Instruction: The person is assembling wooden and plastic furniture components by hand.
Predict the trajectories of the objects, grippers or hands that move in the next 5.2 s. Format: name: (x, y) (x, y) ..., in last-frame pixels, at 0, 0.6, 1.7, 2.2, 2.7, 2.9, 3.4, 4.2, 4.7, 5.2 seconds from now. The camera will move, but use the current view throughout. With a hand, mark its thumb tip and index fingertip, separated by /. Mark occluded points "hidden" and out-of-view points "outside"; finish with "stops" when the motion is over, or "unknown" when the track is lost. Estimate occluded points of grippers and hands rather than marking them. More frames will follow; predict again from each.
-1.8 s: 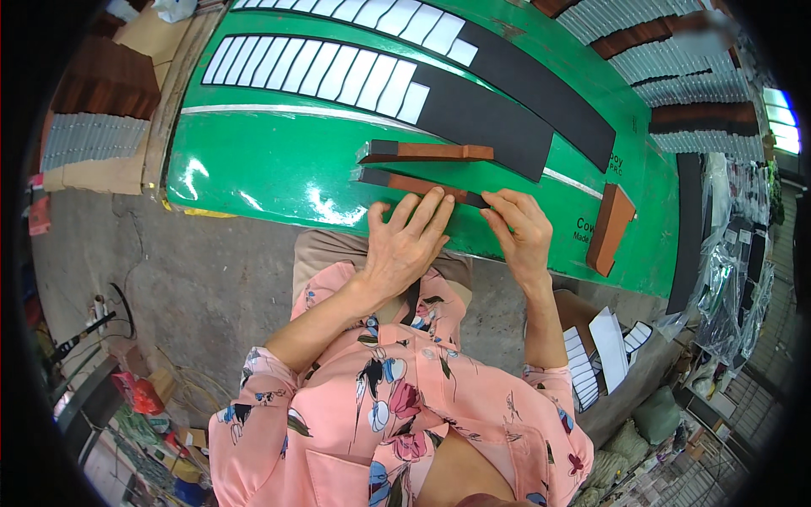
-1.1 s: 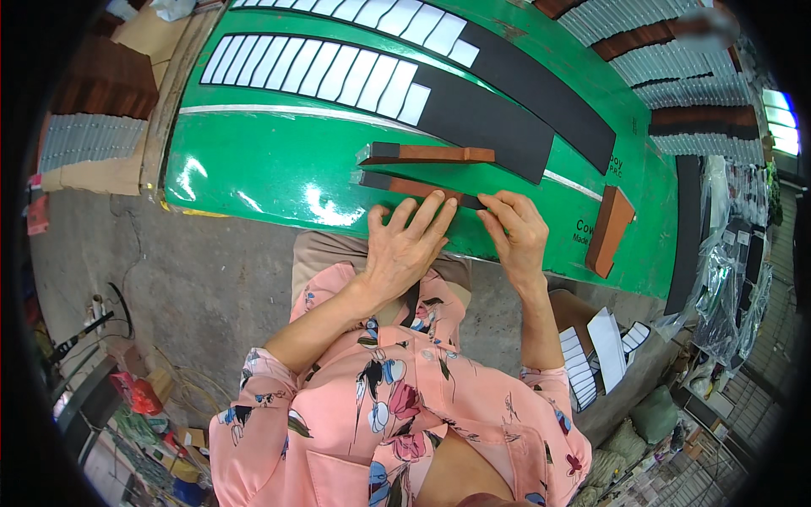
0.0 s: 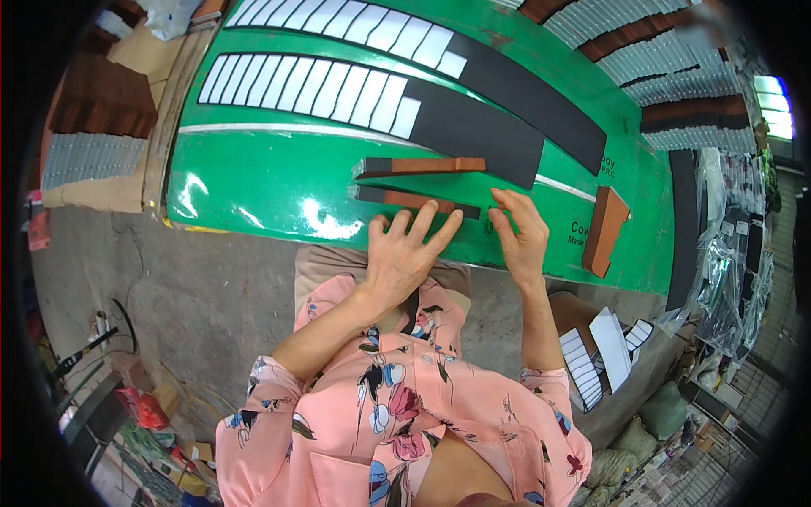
small black adhesive pad: hidden (464, 49) (467, 51) (504, 149) (469, 166) stops
left hand: (434, 242)/(456, 215) (432, 249)/(459, 221) (427, 248)/(459, 221) (441, 245)/(452, 212) (470, 241)/(458, 197) (470, 242)/(458, 199) unknown
right hand: (488, 211)/(493, 194) (472, 65)/(469, 63) (482, 53)/(480, 56) (508, 158)/(502, 143) (481, 174)/(481, 158) (482, 175)/(481, 159) (479, 174)/(480, 159) (478, 178)/(483, 154) (479, 173)/(483, 160) (463, 233)/(492, 158)

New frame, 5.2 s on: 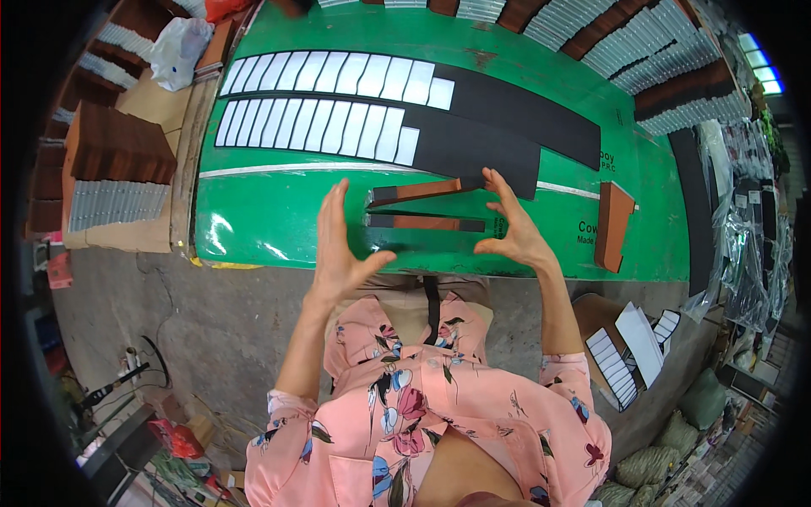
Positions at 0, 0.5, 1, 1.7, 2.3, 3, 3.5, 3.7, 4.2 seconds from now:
brown wooden furniture leg: (424, 223) (414, 211) (410, 225) (441, 227) (442, 235) (502, 241) (573, 268) (570, 267) (543, 267)
brown wooden furniture leg: (424, 190) (413, 198) (413, 205) (443, 214) (442, 222) (507, 222) (579, 251) (577, 248) (550, 249)
small black adhesive pad: (471, 226) (459, 206) (462, 210) (492, 227) (486, 237) (549, 231) (618, 257) (615, 258) hidden
small black adhesive pad: (471, 183) (459, 192) (458, 199) (486, 216) (482, 226) (544, 218) (612, 248) (609, 249) hidden
left hand: (391, 244)/(363, 198) (384, 230)/(357, 180) (375, 225)/(358, 183) (402, 238)/(392, 199) (405, 243)/(399, 209) (459, 242)/(451, 200) (544, 258)/(538, 225) (541, 254)/(536, 219) (528, 253)/(525, 226)
right hand: (471, 246)/(488, 171) (454, 221)/(468, 166) (451, 227)/(459, 192) (481, 234)/(488, 208) (491, 224)/(491, 201) (509, 266)/(522, 228) (592, 280)/(591, 261) (602, 281)/(606, 260) (541, 298)/(574, 253)

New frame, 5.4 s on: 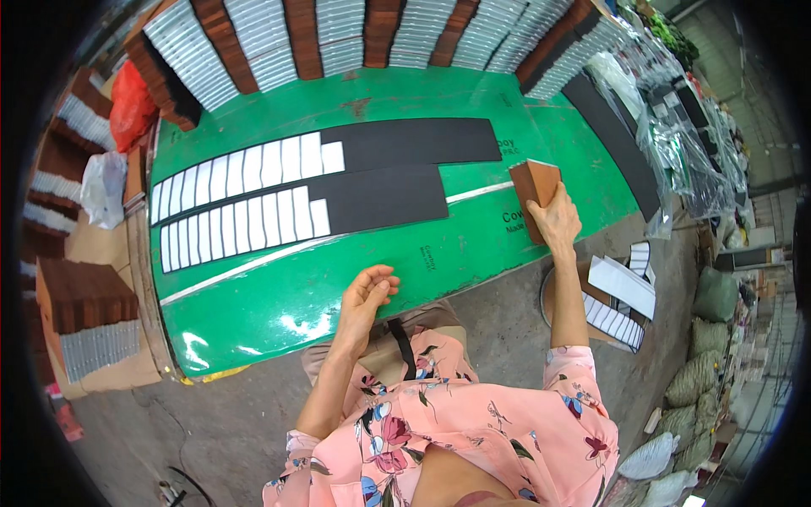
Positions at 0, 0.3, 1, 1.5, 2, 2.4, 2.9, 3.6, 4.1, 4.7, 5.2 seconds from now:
brown wooden furniture leg: (542, 193) (559, 204) stops
brown wooden furniture leg: (533, 196) (551, 206) stops
brown wooden furniture leg: hidden hidden (49, 284) (51, 274) (271, 307) (337, 285) (370, 273) (365, 260) (365, 250) (366, 249) (358, 255)
brown wooden furniture leg: hidden hidden (55, 284) (58, 274) (275, 311) (340, 288) (375, 281) (384, 299) stops
small black adhesive pad: hidden hidden hidden hidden hidden hidden hidden hidden (329, 191) (327, 200) (350, 223)
left hand: (387, 282)/(392, 272) (332, 275)/(333, 258) (68, 278)/(48, 290) (75, 291)/(54, 291) (295, 354)/(275, 334) (393, 327)/(383, 305) (354, 323)/(347, 274) (331, 276)/(324, 258) (338, 261)/(325, 248) (336, 258)/(323, 246) (337, 268)/(325, 249)
right hand: (531, 206)/(561, 185) (557, 201)/(585, 184) (422, 239)/(410, 232) (432, 252)/(421, 246) (381, 293)/(370, 285) (377, 278)/(367, 263) (402, 289)/(397, 248) (362, 222)/(362, 207) (338, 197)/(338, 197) (339, 199)/(334, 198) (353, 232)/(347, 216)

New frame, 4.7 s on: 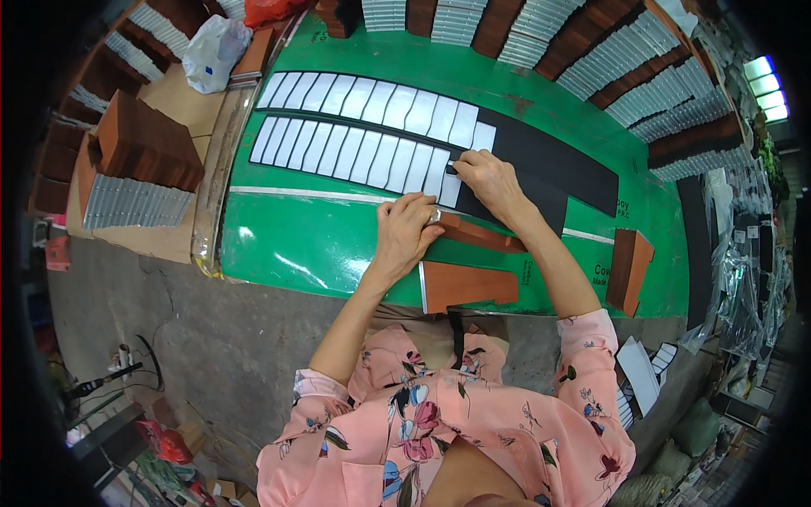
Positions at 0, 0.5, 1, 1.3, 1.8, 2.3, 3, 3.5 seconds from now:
small black adhesive pad: (452, 169) (479, 204) (453, 225) stops
right hand: (464, 174)/(460, 171) (477, 213)/(477, 196) (461, 237)/(462, 220) stops

